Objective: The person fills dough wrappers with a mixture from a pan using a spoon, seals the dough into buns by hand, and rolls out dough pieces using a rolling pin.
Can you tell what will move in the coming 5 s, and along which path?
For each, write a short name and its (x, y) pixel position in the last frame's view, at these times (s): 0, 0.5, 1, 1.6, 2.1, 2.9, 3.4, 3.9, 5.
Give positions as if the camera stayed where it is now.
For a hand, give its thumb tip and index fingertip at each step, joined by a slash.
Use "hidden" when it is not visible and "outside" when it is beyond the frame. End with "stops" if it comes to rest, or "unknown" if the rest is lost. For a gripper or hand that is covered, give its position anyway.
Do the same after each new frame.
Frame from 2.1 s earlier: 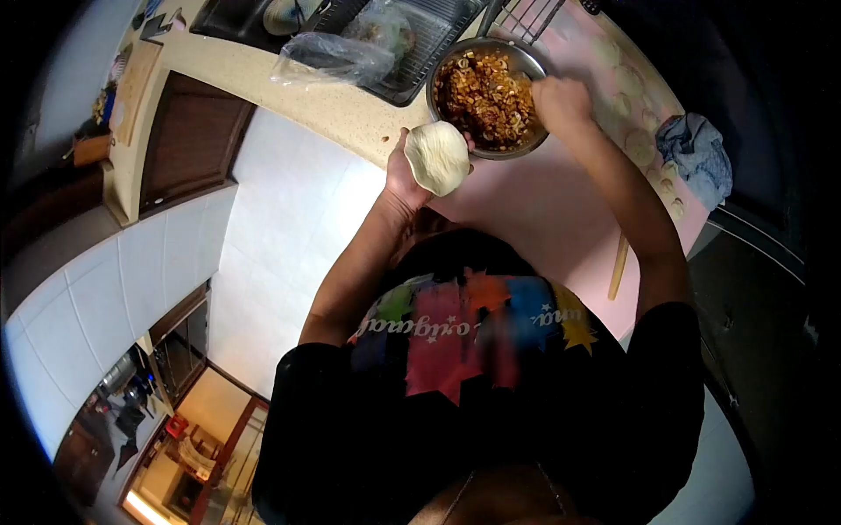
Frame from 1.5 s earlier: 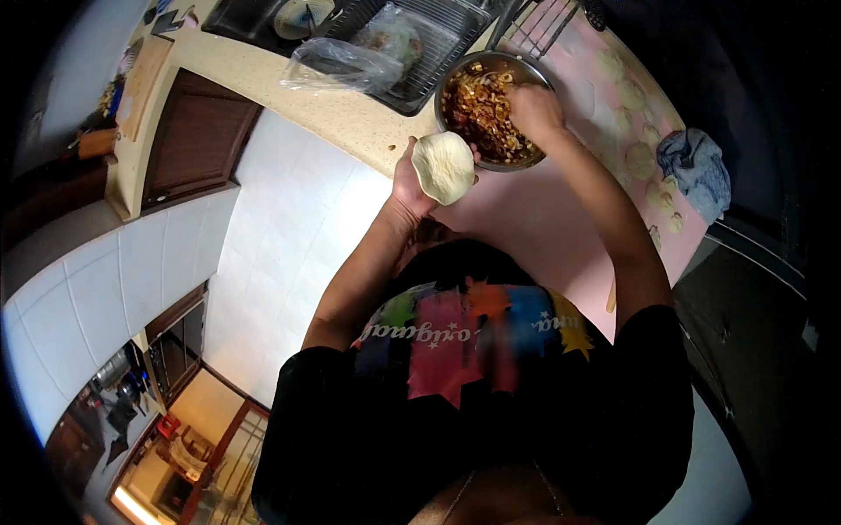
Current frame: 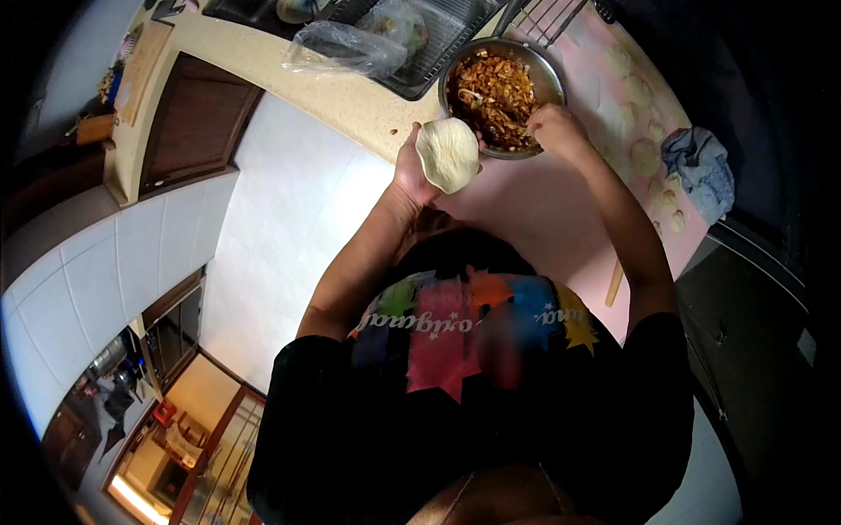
dough wrapper / filled bun: (447, 155) (435, 146) (446, 115) (461, 106) (494, 88) (486, 76) (493, 84) (442, 92) (465, 96)
metal spoon: (523, 127) (517, 120) (544, 104) (566, 94) (540, 93) (536, 102) (513, 77) (528, 114) (503, 102)
left hand: (414, 123)/(467, 123) (398, 121)/(441, 114) (408, 91)/(452, 85) (420, 85)/(463, 78) (444, 65)/(497, 52) (436, 58)/(481, 41) (448, 55)/(498, 49) (397, 75)/(441, 60) (417, 70)/(466, 61)
right hand: (540, 126)/(537, 125) (528, 124)/(526, 126) (562, 112)/(556, 113) (592, 107)/(578, 107) (563, 116)/(562, 96) (541, 146)/(548, 118) (543, 134)/(535, 101) (554, 135)/(550, 123) (538, 142)/(531, 119)

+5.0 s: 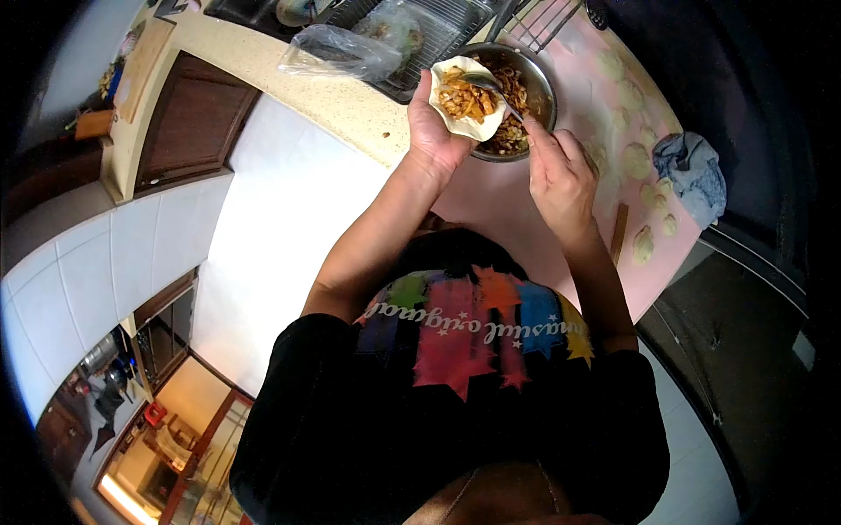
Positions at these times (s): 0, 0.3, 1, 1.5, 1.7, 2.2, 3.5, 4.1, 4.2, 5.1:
dough wrapper / filled bun: (467, 97) (464, 92) (464, 84) (461, 95) (467, 101) (481, 117) (495, 146) (495, 161) (494, 165) (499, 151)
metal spoon: (505, 102) (536, 100) (512, 101) (521, 120) hidden hidden hidden hidden hidden hidden
left hand: (421, 70)/(469, 63) (421, 67)/(468, 58) (416, 64)/(461, 50) (413, 68)/(467, 56) (416, 70)/(472, 60) (430, 83)/(488, 77) (507, 120)/(510, 110) (519, 145)/(512, 123) (522, 149)/(515, 128) (515, 142)/(510, 117)
right hand: (537, 141)/(531, 118) (554, 143)/(555, 119) (532, 150)/(532, 124) (530, 148)/(530, 134) (529, 135)/(532, 117) (520, 144)/(533, 119) (526, 150)/(531, 134) (534, 155)/(541, 133) (524, 166)/(529, 143) (534, 158)/(547, 139)

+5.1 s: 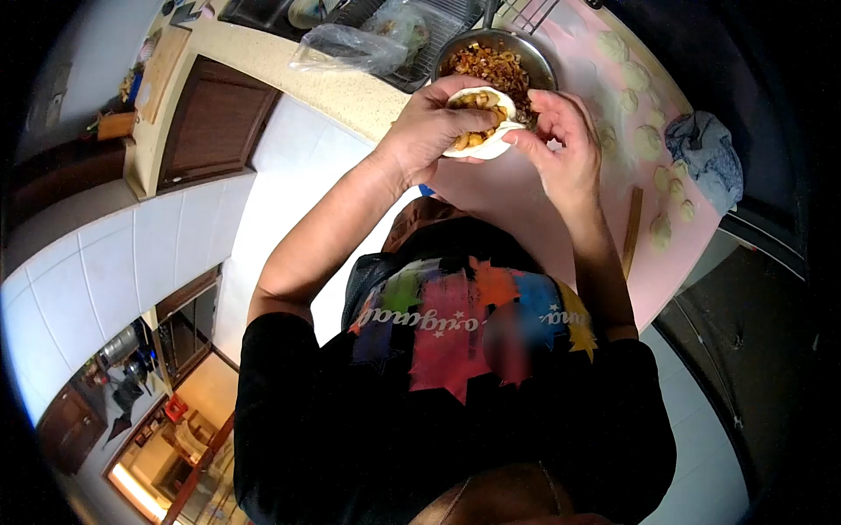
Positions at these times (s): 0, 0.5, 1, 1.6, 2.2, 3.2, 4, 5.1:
dough wrapper / filled bun: (480, 123) (480, 137) (483, 115) (486, 125) (492, 112) (491, 113) (482, 108) (468, 122)
left hand: (493, 112)/(490, 91) (501, 119)/(502, 105) (491, 108)/(490, 80) (497, 107)/(506, 91) (481, 65)/(502, 63) (497, 91)/(506, 77) (431, 55)/(503, 70) (394, 51)/(497, 66)
right hand: (516, 128)/(527, 108) (501, 147)/(513, 119) (510, 130)/(519, 118) (507, 133)/(519, 116) (520, 125)/(529, 114) (517, 122)/(528, 115) (507, 114)/(508, 112) (498, 124)/(503, 114)

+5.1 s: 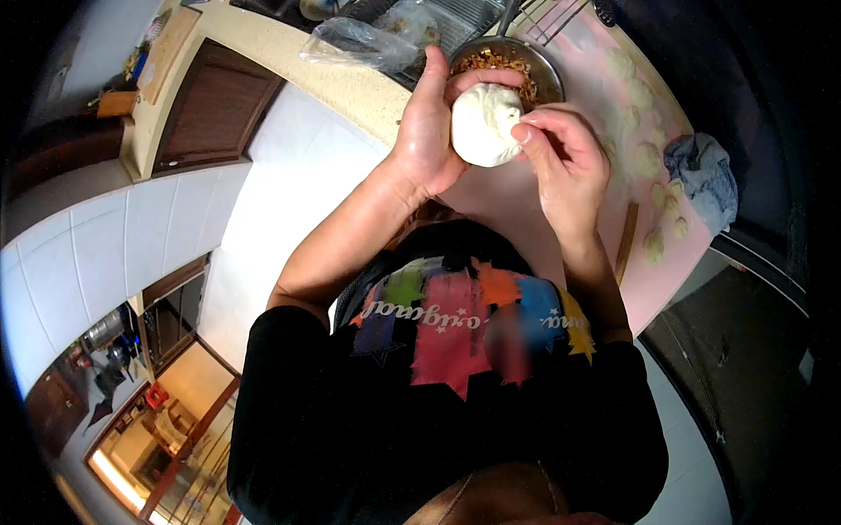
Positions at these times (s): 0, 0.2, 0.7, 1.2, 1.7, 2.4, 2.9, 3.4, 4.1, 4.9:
dough wrapper / filled bun: (488, 125) (485, 133) (484, 135) (488, 141) (577, 204) (643, 204) (660, 229) (673, 251) stops
piece of dough: (653, 247) (653, 247) (653, 247) (653, 247) (653, 247) (653, 247) (653, 247) (651, 248) (619, 240) (583, 231)
left hand: (418, 47)/(516, 73) (425, 45)/(524, 88) (435, 53)/(518, 98) (450, 70)/(516, 97) (542, 160)/(537, 195) (534, 178)/(531, 197) (550, 192)/(543, 203) (554, 223)/(543, 220) (561, 258)/(564, 240) (585, 255)/(580, 210)
right hand: (515, 129)/(520, 120) (507, 145)/(521, 120) (504, 152)/(511, 133) (512, 163)/(508, 146) (560, 215)/(577, 182) (635, 200)/(648, 189) (663, 239)/(685, 229) (651, 251)/(668, 239) (566, 230)/(577, 215) (634, 88)/(650, 75)

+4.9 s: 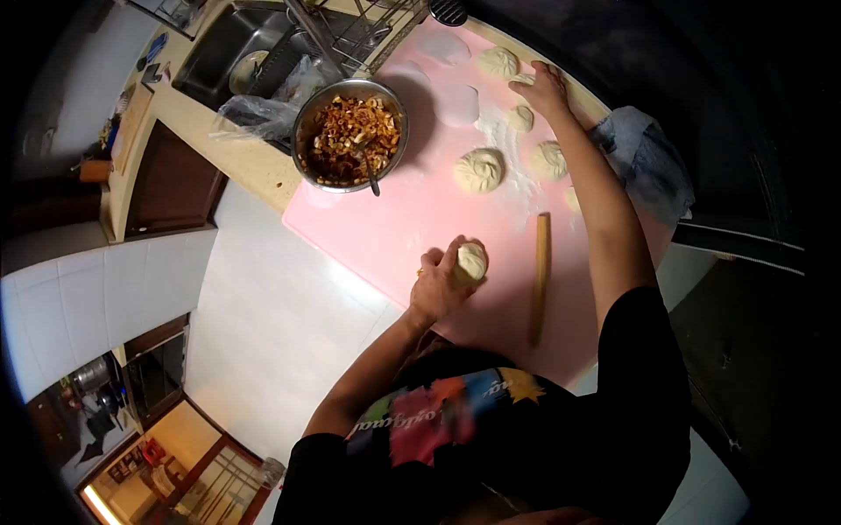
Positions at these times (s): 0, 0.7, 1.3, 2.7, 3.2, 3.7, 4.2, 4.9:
wooden rolling pin: (540, 278) (540, 278) (540, 278) (540, 278) (540, 278) (540, 278) (540, 278) (579, 306)
piece of dough: (470, 261) (470, 259) (464, 276) (462, 265) (463, 271) (463, 276) (481, 246) (499, 248)
left hand: (475, 288)/(458, 238) (469, 280)/(447, 238) (462, 281)/(459, 252) (463, 280)/(446, 261) (487, 279)/(490, 248) (471, 285)/(464, 264) (488, 249)/(484, 221) (498, 267)/(489, 229)
right hand: (512, 84)/(532, 62) (520, 79)/(541, 64) (454, 245)/(457, 229) (450, 234)/(455, 222) (533, 227)/(544, 212) (526, 213)/(539, 192) (483, 283)/(479, 260) (575, 309)/(588, 299)

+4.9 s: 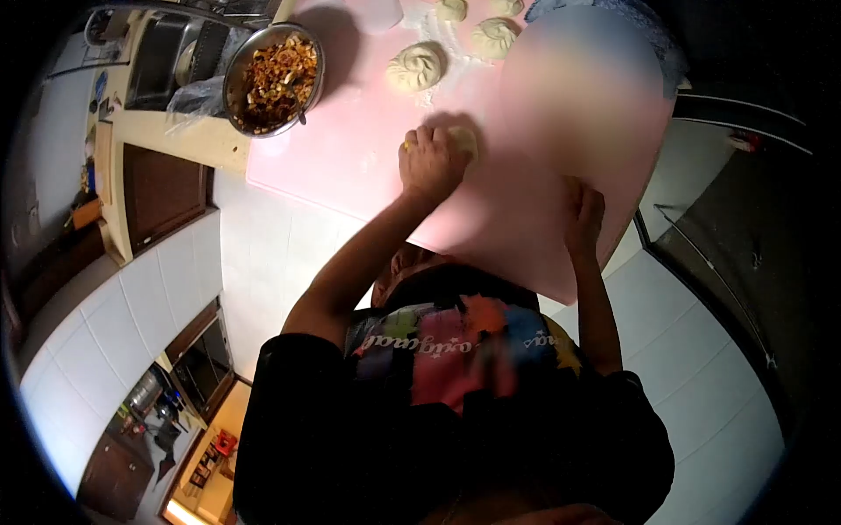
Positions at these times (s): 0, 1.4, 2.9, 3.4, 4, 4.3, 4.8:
wooden rolling pin: (576, 194) (454, 181) (437, 152) (448, 197) (440, 196) (483, 217) (474, 200)
piece of dough: (460, 142) (433, 165) (433, 165) (433, 165) (433, 165) (437, 194) (439, 194)
left hand: (462, 162)/(442, 124) (424, 199)/(410, 174) (392, 137)/(354, 108) (409, 217)/(401, 204) (417, 211)/(389, 177) (435, 181)/(428, 158) (443, 175)/(437, 156)
right hand: (571, 198)/(584, 185) (454, 166)/(464, 135) (448, 113)/(462, 81) (452, 178)/(451, 164) (465, 206)/(463, 185) (499, 218)/(490, 200) (457, 173)/(468, 145)

